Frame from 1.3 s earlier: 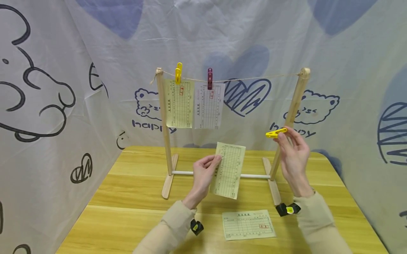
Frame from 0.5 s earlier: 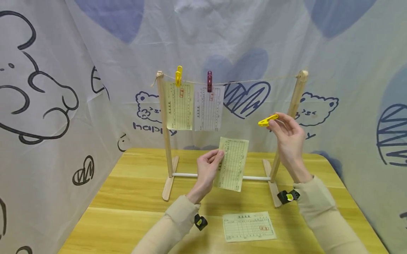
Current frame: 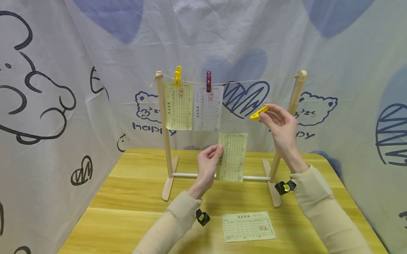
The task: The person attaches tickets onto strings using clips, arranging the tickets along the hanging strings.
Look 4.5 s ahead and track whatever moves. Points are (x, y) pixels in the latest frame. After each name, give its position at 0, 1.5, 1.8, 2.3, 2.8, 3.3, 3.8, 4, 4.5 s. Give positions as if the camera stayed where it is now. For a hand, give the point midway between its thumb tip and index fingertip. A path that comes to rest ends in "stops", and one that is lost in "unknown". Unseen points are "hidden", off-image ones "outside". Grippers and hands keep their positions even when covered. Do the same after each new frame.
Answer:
pale green paper ticket: (231, 157) (236, 139) (238, 135) (241, 129) (241, 123) (242, 120) (241, 118) stops
yellow plastic clip: (259, 113) (254, 92) (254, 88) (253, 82) (253, 77) (250, 74) (249, 74) stops
left hand: (221, 144) (224, 126) (225, 122) (227, 116) (227, 111) (227, 109) (227, 106) stops
right hand: (257, 111) (252, 91) (252, 87) (250, 82) (250, 76) (247, 73) (245, 69) stops

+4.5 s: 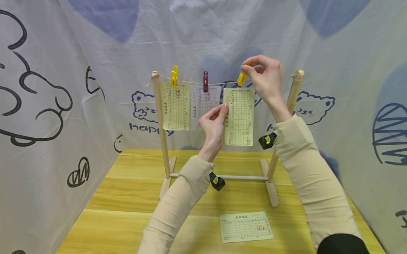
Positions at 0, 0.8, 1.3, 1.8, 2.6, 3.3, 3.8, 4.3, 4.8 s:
right hand: (239, 69) (236, 69) (235, 71) (235, 73) (235, 72) (234, 73) (234, 73) stops

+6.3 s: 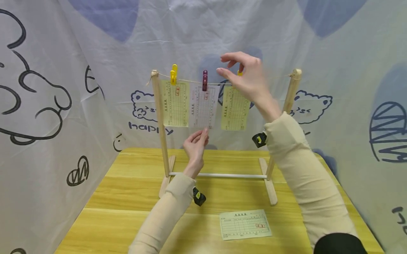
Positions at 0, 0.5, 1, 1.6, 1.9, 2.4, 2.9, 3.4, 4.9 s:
pale green ticket with red stamp: (245, 224) (245, 224) (245, 224) (245, 224) (245, 224) (245, 224) (244, 224) (230, 215) (208, 207)
left hand: (204, 129) (204, 126) (207, 126) (205, 130) (210, 150) (229, 198) (230, 206) (215, 201) (213, 193)
right hand: (217, 68) (200, 75) (201, 75) (210, 65) (251, 83) (279, 160) (281, 175) (279, 180) (277, 182)

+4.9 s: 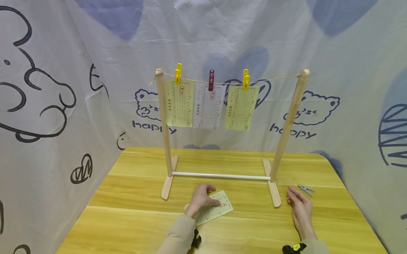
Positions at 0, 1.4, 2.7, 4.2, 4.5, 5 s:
gray plastic clip: (306, 190) (306, 190) (306, 189) (296, 191) stops
right hand: (281, 184) (281, 184) (302, 187) (294, 189) (291, 190) (290, 191)

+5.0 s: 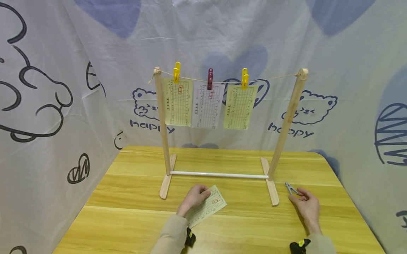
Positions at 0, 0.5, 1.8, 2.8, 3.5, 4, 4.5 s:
pale green ticket with red stamp: (205, 206) (205, 206) (205, 207) (206, 207) (208, 205) (212, 200) (218, 192)
gray plastic clip: (291, 189) (292, 189) (291, 189) (296, 184) (297, 174) (301, 166) (303, 158)
left hand: (209, 190) (209, 190) (209, 190) (210, 190) (211, 186) (213, 180) (216, 174)
right hand: (288, 189) (285, 189) (287, 189) (297, 177) (297, 168) (299, 161) (302, 153)

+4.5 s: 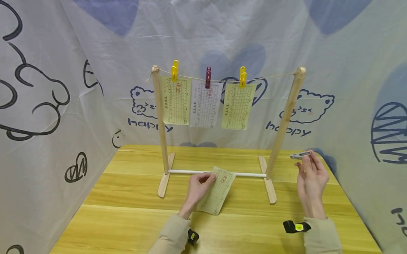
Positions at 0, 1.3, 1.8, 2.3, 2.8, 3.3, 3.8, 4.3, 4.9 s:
pale green ticket with red stamp: (216, 190) (236, 176) (243, 165) (246, 159) (249, 153) (250, 144) (252, 137) (256, 130) (259, 123)
gray plastic clip: (300, 156) (295, 128) (303, 117) (311, 100) (309, 89) (304, 79) (301, 72) (296, 64) (294, 59)
left hand: (214, 173) (226, 160) (228, 157) (230, 149) (232, 141) (234, 132) (236, 125) (239, 118) (242, 111)
right hand: (299, 152) (292, 126) (298, 115) (307, 98) (304, 87) (299, 78) (295, 71) (290, 64) (288, 58)

